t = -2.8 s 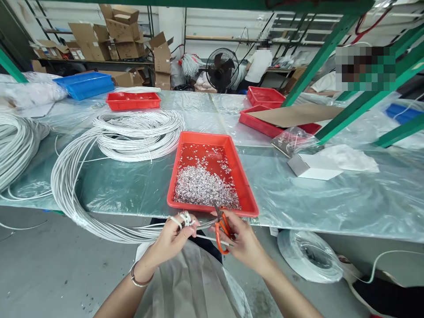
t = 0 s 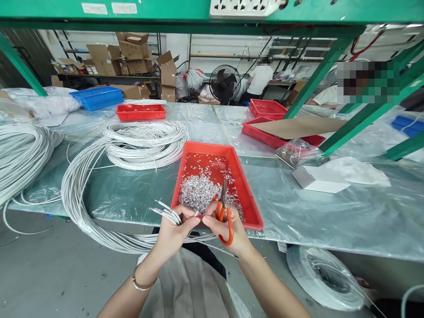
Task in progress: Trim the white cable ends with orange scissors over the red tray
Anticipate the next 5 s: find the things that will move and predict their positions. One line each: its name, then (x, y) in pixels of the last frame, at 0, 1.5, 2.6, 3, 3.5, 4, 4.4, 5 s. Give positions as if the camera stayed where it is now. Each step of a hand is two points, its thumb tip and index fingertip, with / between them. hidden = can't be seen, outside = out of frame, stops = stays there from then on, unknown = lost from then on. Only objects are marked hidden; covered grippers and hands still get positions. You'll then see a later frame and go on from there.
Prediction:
orange-handled scissors: (224, 215) (229, 192) (252, 227) (238, 258) (227, 258) (236, 265) (220, 221) (230, 224)
bundle of white cables: (74, 196) (73, 193) (70, 200) (69, 203) (69, 207) (68, 208) (76, 199) (78, 193)
left hand: (202, 217)/(196, 222) (194, 212)/(199, 213) unknown
right hand: (201, 217)/(209, 222) (219, 196)/(222, 196) (243, 230)/(236, 212) (239, 268)/(219, 237) (229, 266)/(214, 247) (226, 266)/(220, 263) (208, 224)/(212, 236) (205, 221)/(207, 229)

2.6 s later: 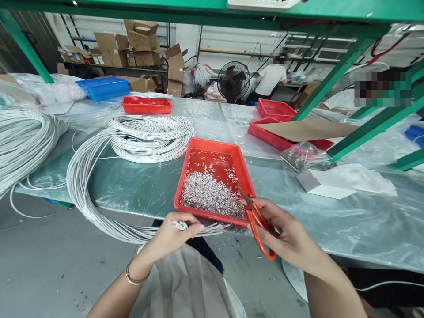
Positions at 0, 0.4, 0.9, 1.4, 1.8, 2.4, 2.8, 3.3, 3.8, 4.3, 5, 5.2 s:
orange-handled scissors: (257, 223) (240, 252) (229, 252) (238, 259) (225, 216) (235, 218) (234, 182) (237, 227) (225, 243) (232, 241) (227, 231) (232, 232)
bundle of white cables: (78, 185) (77, 187) (76, 191) (77, 192) (84, 184) (86, 178) (79, 182) (75, 187) (75, 189) (79, 185) (83, 182) (84, 181)
right hand: (247, 226)/(242, 208) (240, 262)/(222, 231) (230, 259)/(216, 240) (228, 259)/(222, 256) (213, 218)/(216, 229) (210, 214)/(211, 222) (225, 182)/(234, 192) (231, 232)/(225, 209) (222, 248)/(215, 226) (232, 243)/(218, 228) (207, 224)/(211, 223) (211, 219)/(214, 224)

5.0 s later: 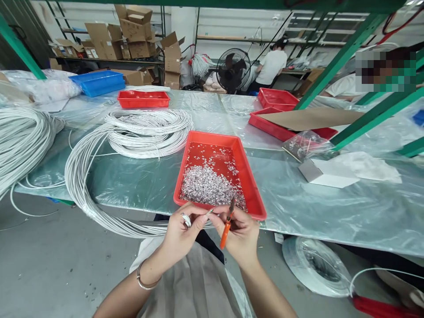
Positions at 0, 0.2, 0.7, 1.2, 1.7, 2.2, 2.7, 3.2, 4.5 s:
orange-handled scissors: (227, 224) (233, 225) (235, 223) (226, 227) (229, 224) (230, 218) (229, 219) (243, 187) (236, 235)
bundle of white cables: (77, 179) (78, 178) (80, 175) (85, 169) (88, 169) (86, 169) (79, 172) (77, 175) (82, 175)
left hand: (208, 216)/(212, 218) (208, 215)/(212, 218) (207, 215)/(212, 216) (207, 215)/(208, 218) (206, 217)/(211, 218) (207, 211)/(207, 219) (205, 209)/(206, 216) (200, 221)/(202, 223) (201, 215)/(200, 222)
right hand: (206, 217)/(211, 217) (211, 213)/(214, 217) (211, 212)/(213, 218) (208, 214)/(208, 215) (213, 216)/(219, 226) (207, 217)/(210, 212) (206, 219)/(213, 222) (231, 193)/(233, 177) (234, 236)/(218, 219)

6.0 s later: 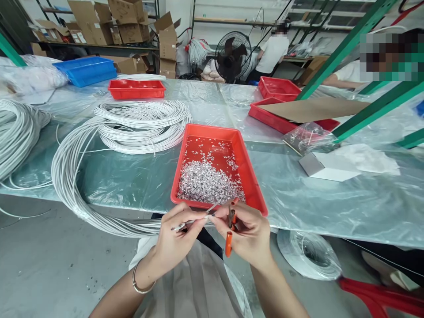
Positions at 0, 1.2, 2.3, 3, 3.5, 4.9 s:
orange-handled scissors: (231, 230) (239, 227) (234, 240) (241, 235) (233, 218) (231, 217)
bundle of white cables: (65, 175) (63, 175) (51, 185) (52, 183) (55, 180) (53, 178)
left hand: (203, 220)/(209, 218) (200, 211)/(205, 211) (198, 219)/(200, 217) (200, 223)/(198, 236) (207, 224)/(207, 228) (201, 214)/(207, 218)
right hand: (212, 218)/(216, 224) (212, 217)/(218, 223) (232, 242)/(217, 219) (217, 237)/(214, 231) (209, 222)/(208, 226) (204, 215)/(205, 220)

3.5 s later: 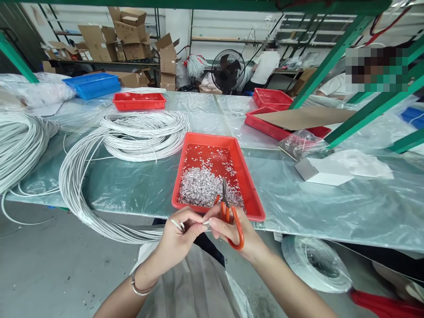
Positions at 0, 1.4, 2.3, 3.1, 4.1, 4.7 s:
orange-handled scissors: (229, 217) (228, 217) (241, 193) (218, 246) (221, 235) (227, 238)
left hand: (206, 225)/(206, 229) (201, 216)/(206, 219) (203, 214)/(209, 217) (191, 219)/(187, 221) (190, 217)/(193, 218) (192, 218)/(196, 228)
right hand: (207, 222)/(207, 226) (202, 216)/(204, 221) (222, 185)/(220, 190) (217, 258)/(205, 228) (221, 245)/(211, 225) (224, 239)/(210, 225)

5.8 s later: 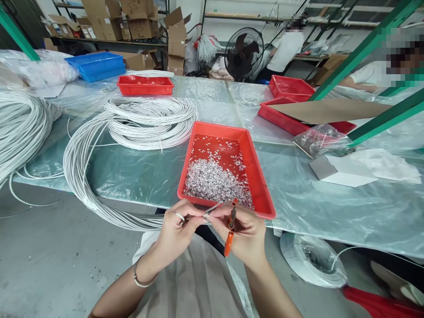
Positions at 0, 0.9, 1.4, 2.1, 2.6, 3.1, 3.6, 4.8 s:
orange-handled scissors: (231, 230) (233, 222) (239, 224) (227, 224) (219, 219) (229, 217) (256, 176) (233, 227)
bundle of white cables: (76, 168) (80, 165) (82, 162) (79, 162) (78, 163) (76, 165) (71, 168) (63, 176)
left hand: (203, 216)/(205, 220) (212, 216)/(209, 222) (212, 214)/(210, 220) (206, 211)/(205, 214) (204, 206)/(204, 212) (206, 210)/(210, 212) (207, 212)/(206, 218) (196, 222)/(193, 234)
right hand: (209, 217)/(211, 223) (208, 222)/(211, 219) (209, 217)/(216, 222) (203, 215)/(201, 219) (215, 213)/(211, 220) (223, 219)/(229, 226) (241, 186)/(247, 172) (234, 230)/(218, 224)

